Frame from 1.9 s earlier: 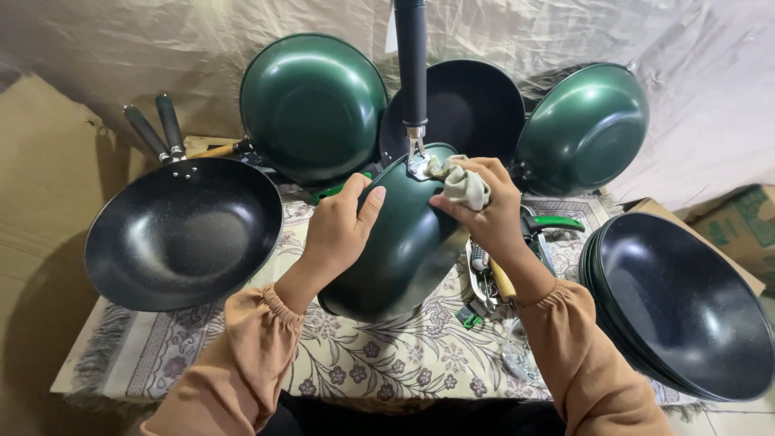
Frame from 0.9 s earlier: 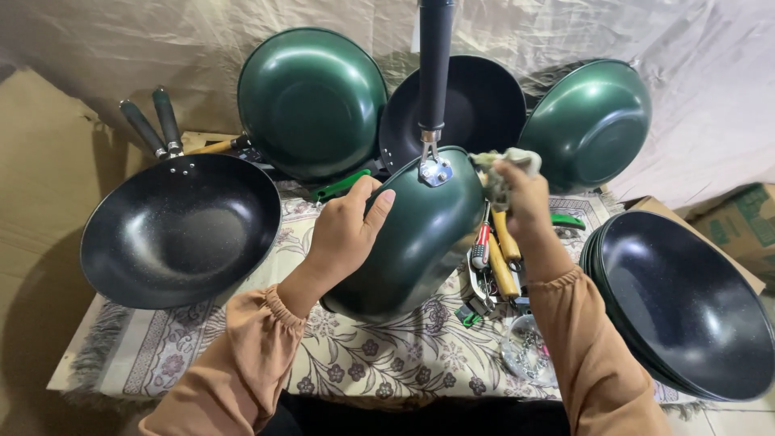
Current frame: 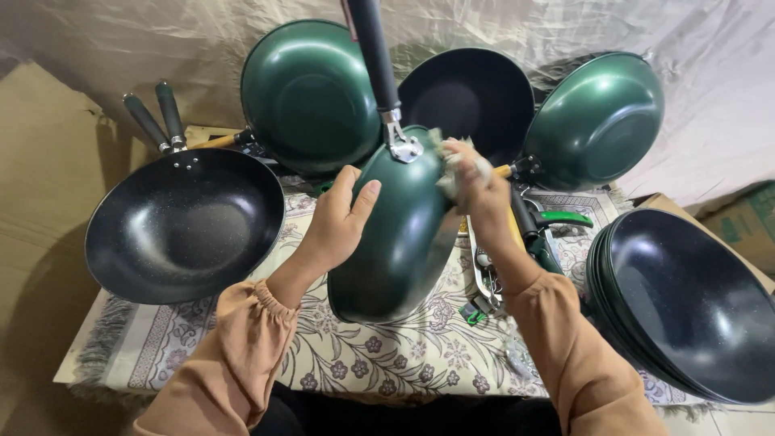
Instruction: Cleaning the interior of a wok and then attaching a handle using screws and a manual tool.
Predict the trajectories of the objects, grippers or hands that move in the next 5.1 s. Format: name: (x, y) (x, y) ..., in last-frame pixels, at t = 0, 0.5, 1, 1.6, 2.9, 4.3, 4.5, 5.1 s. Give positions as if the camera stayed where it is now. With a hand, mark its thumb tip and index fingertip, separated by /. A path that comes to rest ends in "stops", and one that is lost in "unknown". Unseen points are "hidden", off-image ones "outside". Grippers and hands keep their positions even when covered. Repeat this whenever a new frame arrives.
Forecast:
green wok with black handle and pink tag: (394, 230) (394, 232) (392, 225) (392, 224) (417, 249) (393, 224) (394, 224) (372, 223)
pale wiping cloth: (460, 172) (461, 181) (399, 229) (458, 238) (483, 171) (457, 191) (459, 211) (421, 274)
left hand: (372, 183)/(370, 196) (364, 180)/(371, 214) (347, 183)/(361, 201) (372, 179)/(345, 171) (411, 212)/(400, 205) (365, 181)/(357, 176) (358, 178)/(353, 176) (323, 171)/(321, 201)
right hand: (461, 163)/(452, 156) (452, 184)/(445, 154) (380, 242)/(378, 213) (451, 237)/(459, 208) (484, 161)/(465, 143) (452, 200)/(448, 165) (464, 202)/(456, 199) (415, 282)/(423, 247)

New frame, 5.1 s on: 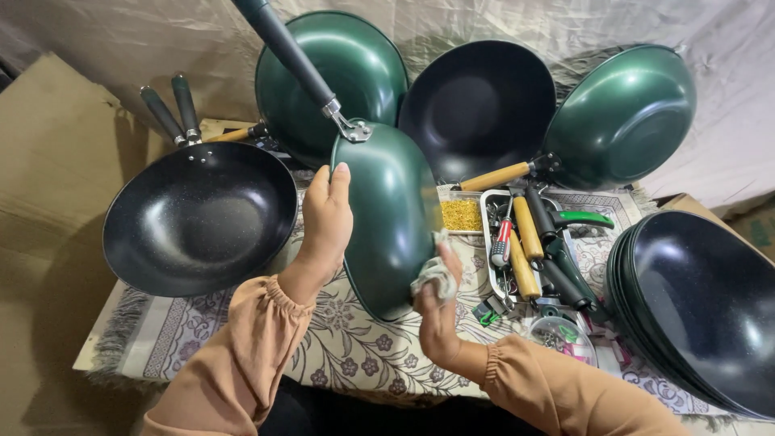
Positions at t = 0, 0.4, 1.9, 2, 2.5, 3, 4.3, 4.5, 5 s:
green wok with black handle and pink tag: (387, 220) (399, 213) (419, 236) (420, 235) (406, 226) (408, 230) (424, 221) (423, 219) (416, 205)
pale wiping cloth: (436, 274) (387, 277) (508, 177) (513, 178) (476, 243) (448, 288) (458, 280) stops
left hand: (339, 167)/(335, 197) (360, 176)/(359, 178) (405, 192)/(403, 218) (399, 191)/(398, 214) (374, 184)/(376, 204) (379, 192)/(370, 185) (376, 202)/(354, 158) (361, 188)/(354, 156) (331, 192)/(321, 172)
right hand: (430, 282)/(438, 246) (364, 334)/(346, 282) (495, 176)/(491, 143) (498, 175)/(494, 146) (463, 254)/(461, 258) (441, 319)/(448, 274) (492, 245)/(478, 188) (500, 233)/(491, 181) (496, 238)/(498, 232)

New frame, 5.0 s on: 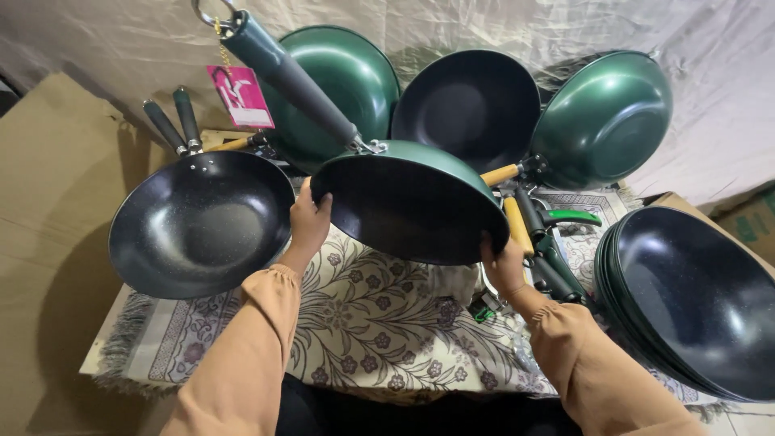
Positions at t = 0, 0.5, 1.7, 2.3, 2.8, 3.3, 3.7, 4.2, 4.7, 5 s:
green wok with black handle and pink tag: (409, 203) (398, 193) (202, 196) (213, 214) (211, 221) (207, 216) stops
left hand: (328, 194)/(317, 174) (306, 181)/(299, 165) (105, 213)/(54, 216) (126, 224)/(98, 215) (136, 235)/(112, 227) (204, 223)/(172, 208) (325, 207)/(322, 198) (519, 219)/(516, 217) (624, 246)/(616, 244) (622, 246)/(599, 238)
right hand: (486, 233)/(487, 227) (478, 226)/(480, 239) (290, 200)/(290, 207) (283, 212)/(287, 217) (275, 221)/(284, 190) (269, 226)/(276, 205) (340, 207)/(346, 197) (543, 193)/(550, 179) (711, 243)/(726, 237) (742, 299)/(761, 293)

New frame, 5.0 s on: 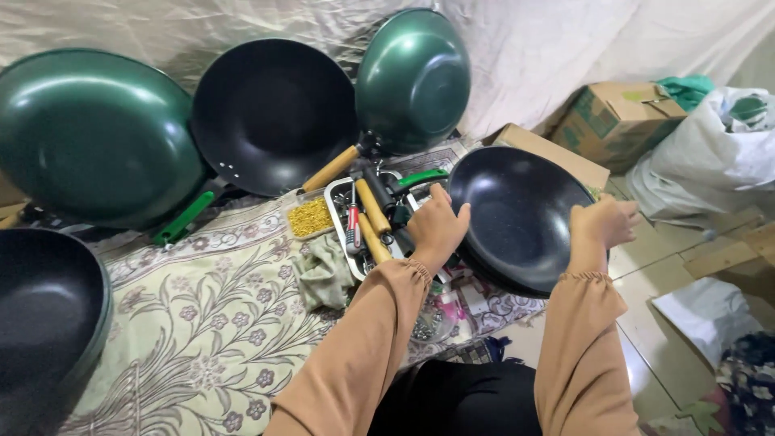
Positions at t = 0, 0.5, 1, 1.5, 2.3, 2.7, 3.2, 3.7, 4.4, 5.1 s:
black speckled wok without handle: (523, 218) (530, 221) (532, 222) (543, 206) (387, 200) (287, 277) (257, 328) (249, 323) (244, 322) (251, 322)
left hand: (467, 205)/(446, 204) (445, 207)/(446, 199) (442, 208)/(442, 202) (441, 198)/(438, 193) (271, 212)/(258, 209) (165, 275)/(152, 273) (161, 297)/(149, 297) (162, 286)/(152, 283) (192, 309)/(166, 278) (198, 318)/(173, 282)
right hand: (585, 210)/(597, 198) (602, 235)/(611, 229) (601, 235)/(618, 229) (632, 213)/(643, 199) (498, 172)/(508, 168) (387, 253)/(398, 252) (344, 330)/(356, 331) (344, 281)/(319, 276) (328, 347)/(328, 344) (332, 284)/(325, 259)

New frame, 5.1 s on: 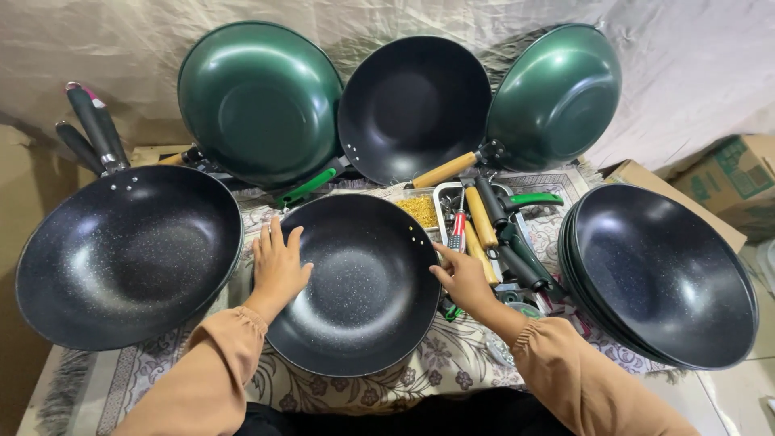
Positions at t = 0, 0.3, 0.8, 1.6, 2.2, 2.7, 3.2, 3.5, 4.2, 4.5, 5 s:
left hand: (308, 267)/(297, 230) (304, 267)/(298, 225) (320, 272)/(309, 230) (432, 314)/(419, 284) (469, 312)/(458, 250) (496, 329)/(494, 320) (498, 315)/(492, 320) (495, 340)/(488, 336) (501, 344)/(500, 339) (488, 329)/(490, 319) (409, 276)/(409, 272)
right hand: (432, 270)/(431, 245) (438, 263)/(438, 259) (434, 278)/(436, 273) (424, 294)/(435, 301) (447, 274)/(457, 278) (503, 320)/(508, 316) (508, 317)/(510, 318) (502, 320)/(502, 321) (506, 326)/(510, 327) (502, 314)/(503, 312) (412, 281)/(414, 271)

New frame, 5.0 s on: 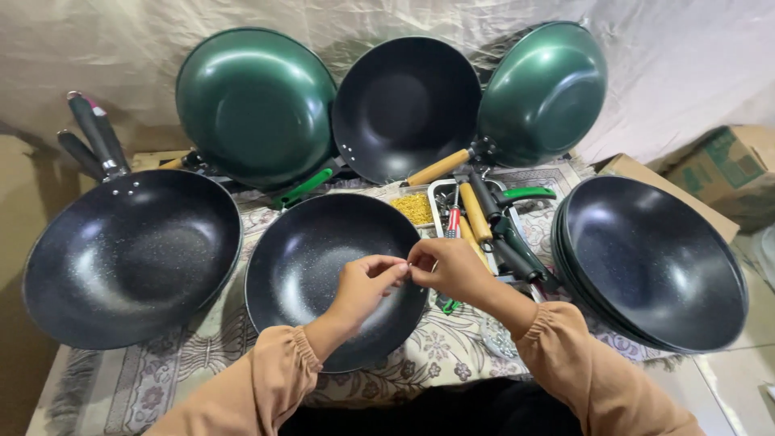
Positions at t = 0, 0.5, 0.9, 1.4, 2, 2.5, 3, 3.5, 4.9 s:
small silver screw: (407, 266) (403, 279) (405, 283) (418, 292) (419, 290) (421, 282) hidden hidden hidden
left hand: (407, 269)/(407, 266) (404, 278)/(403, 280) (405, 280)/(407, 283) (414, 291)/(416, 291) (417, 290)/(417, 288) (417, 283)/(418, 281) (468, 279)/(468, 272) (498, 331)/(497, 326) (454, 224)/(441, 208)
right hand: (410, 274)/(411, 264) (408, 281)/(405, 276) (410, 282)/(411, 279) (431, 269)/(437, 247) (427, 278)/(432, 252) (427, 277)/(428, 253) (467, 276)/(466, 268) (506, 329)/(503, 320) (479, 205)/(489, 197)

